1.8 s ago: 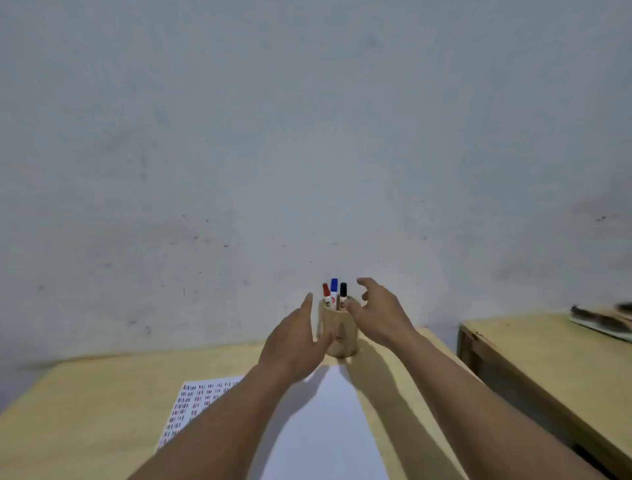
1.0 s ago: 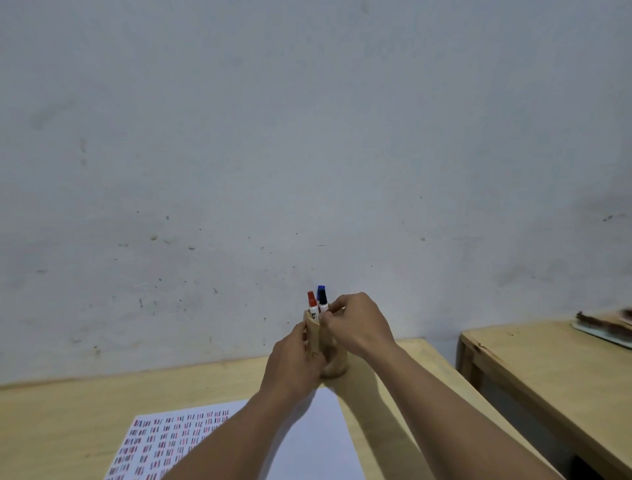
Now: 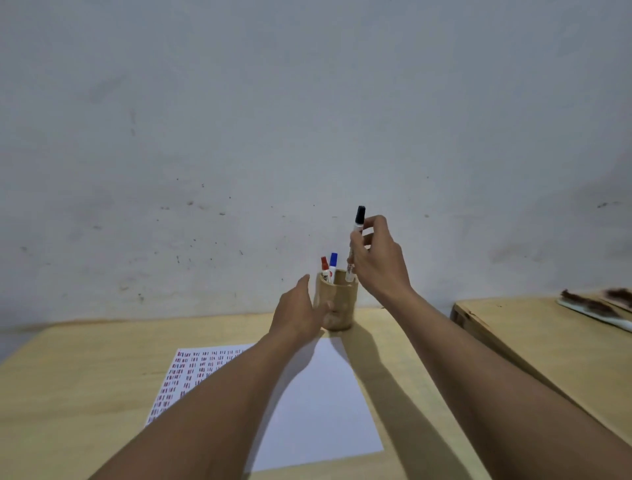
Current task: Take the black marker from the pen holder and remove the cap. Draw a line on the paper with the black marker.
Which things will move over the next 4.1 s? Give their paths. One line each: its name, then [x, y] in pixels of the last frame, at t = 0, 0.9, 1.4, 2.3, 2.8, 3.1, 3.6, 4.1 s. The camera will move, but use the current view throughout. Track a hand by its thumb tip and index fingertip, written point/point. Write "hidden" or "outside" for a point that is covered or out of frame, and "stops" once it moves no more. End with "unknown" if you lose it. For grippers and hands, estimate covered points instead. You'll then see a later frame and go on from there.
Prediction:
black marker: [354, 247] [307, 304] [278, 308] [280, 319] [278, 342] [276, 344] [277, 344] [276, 330]
black marker cap: [360, 215] [262, 295] [229, 307] [154, 356] [153, 358] [153, 358] [153, 358] [159, 350]
left hand: [330, 300]/[308, 276] [255, 288]/[262, 293] [224, 295]/[230, 309] [138, 363]/[141, 337] [140, 389]/[149, 361] [140, 390]/[150, 362] [141, 390]/[150, 366] [148, 353]/[161, 334]
right hand: [357, 227]/[358, 227] [276, 281]/[265, 302] [244, 298]/[236, 309] [252, 324]/[246, 335] [254, 356]/[263, 372] [253, 359]/[263, 375] [253, 360]/[263, 376] [252, 333]/[249, 344]

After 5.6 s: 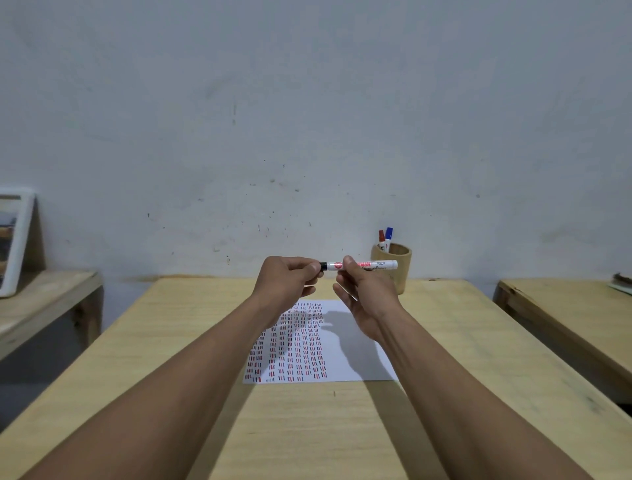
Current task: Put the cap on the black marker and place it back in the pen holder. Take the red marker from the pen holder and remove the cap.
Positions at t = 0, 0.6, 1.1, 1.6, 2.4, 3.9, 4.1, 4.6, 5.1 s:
black marker: [359, 265] [371, 249] [417, 221] [404, 243] hidden [393, 244] stops
black marker cap: [323, 266] [356, 242] [429, 196] [405, 233] hidden [393, 231] stops
red marker: [382, 245] [382, 245] [382, 245] [382, 245] [401, 232] [370, 250] [361, 258] [353, 268] [351, 296]
red marker cap: [381, 236] [381, 236] [381, 236] [381, 236] [402, 213] [317, 247] [282, 269] [265, 287] [249, 303]
left hand: [315, 266]/[321, 268] [351, 230]/[361, 233] [396, 266]/[376, 249] [397, 278]/[390, 262] [385, 281]/[388, 265] [313, 241]/[317, 247] [286, 269]/[284, 268] [246, 296]/[250, 281] [238, 323]/[238, 307]
right hand: [344, 261]/[339, 266] [374, 255]/[371, 257] [421, 213]/[422, 210] [405, 241]/[411, 229] [401, 217]/[402, 222] [342, 244]/[341, 250] [334, 257]/[333, 263] [327, 274]/[324, 280] [330, 304]/[333, 316]

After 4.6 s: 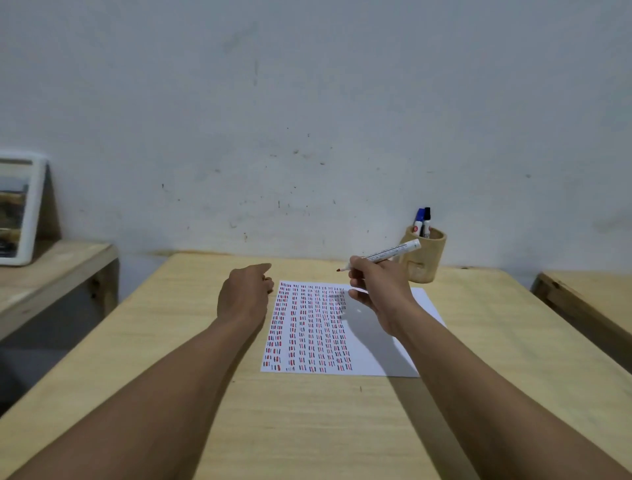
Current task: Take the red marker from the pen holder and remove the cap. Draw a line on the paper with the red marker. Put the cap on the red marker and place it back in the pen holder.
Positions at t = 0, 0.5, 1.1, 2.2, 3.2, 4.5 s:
red marker: [380, 255] [376, 287] [373, 287] [383, 274] [407, 254] [452, 203]
red marker cap: [283, 272] [265, 288] [265, 288] hidden [355, 258] [454, 175]
left hand: [262, 280]/[266, 264] [253, 309]/[253, 291] [255, 309]/[255, 290] [272, 278]/[278, 276] [349, 252]/[354, 256] [401, 230]/[392, 228]
right hand: [351, 261]/[348, 267] [353, 294]/[355, 306] [350, 297]/[357, 313] [360, 273]/[356, 278] [378, 250]/[375, 255] [451, 193]/[441, 200]

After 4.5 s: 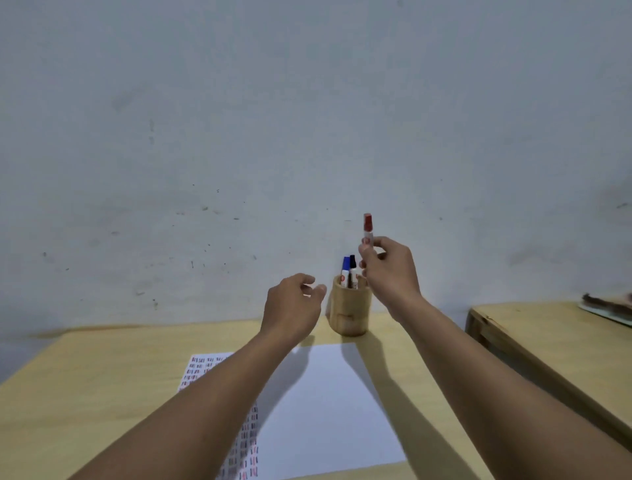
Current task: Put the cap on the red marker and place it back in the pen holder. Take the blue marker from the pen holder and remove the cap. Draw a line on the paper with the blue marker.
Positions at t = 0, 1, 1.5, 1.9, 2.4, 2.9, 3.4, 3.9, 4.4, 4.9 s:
red marker: [366, 251] hidden hidden hidden hidden [358, 280] stops
red marker cap: [367, 222] hidden hidden hidden hidden [362, 264] stops
blue marker: [344, 279] [345, 273] [346, 263] [347, 249] [317, 277] [308, 279] [306, 294] [290, 313] [301, 334] [297, 344]
blue marker cap: [346, 263] [346, 263] [346, 248] [347, 216] [302, 267] [263, 265] [243, 297] [161, 355] [166, 364] [166, 364]
left hand: [321, 282]/[315, 280] [340, 318]/[343, 297] [343, 318]/[344, 295] [337, 296]/[322, 275] [291, 262]/[295, 256] [254, 263]/[261, 259] [236, 291]/[240, 293] [158, 361]/[165, 352] [149, 387]/[143, 359] [155, 394]/[154, 364]
right hand: [366, 240]/[359, 247] [351, 276]/[356, 276] [347, 265]/[348, 270] [349, 231]/[350, 235] [319, 273]/[313, 271] [287, 267]/[279, 296] [278, 294]/[273, 296] [264, 322]/[260, 328] [280, 348]/[281, 359] [275, 359]/[285, 372]

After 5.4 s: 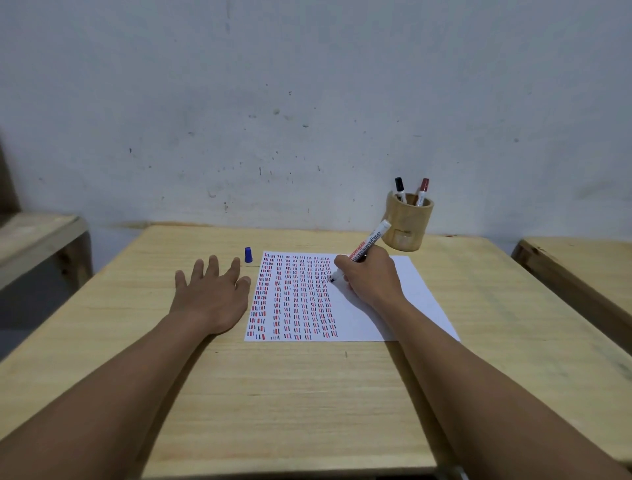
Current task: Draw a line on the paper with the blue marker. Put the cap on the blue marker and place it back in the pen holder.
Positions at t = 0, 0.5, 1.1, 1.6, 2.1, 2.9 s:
blue marker: [363, 248] [375, 229] [381, 224] [395, 215] [396, 214] [417, 188]
blue marker cap: [248, 254] [244, 250] [313, 224] [345, 220] [353, 212] [409, 160]
left hand: [245, 275]/[236, 254] [248, 249]/[250, 230] [307, 217]/[311, 220] [338, 214]/[343, 218] [347, 204]/[352, 210] [380, 160]/[390, 169]
right hand: [342, 260]/[350, 274] [349, 228]/[350, 240] [360, 216]/[352, 225] [374, 207]/[362, 219] [374, 204]/[370, 212] [414, 183]/[407, 193]

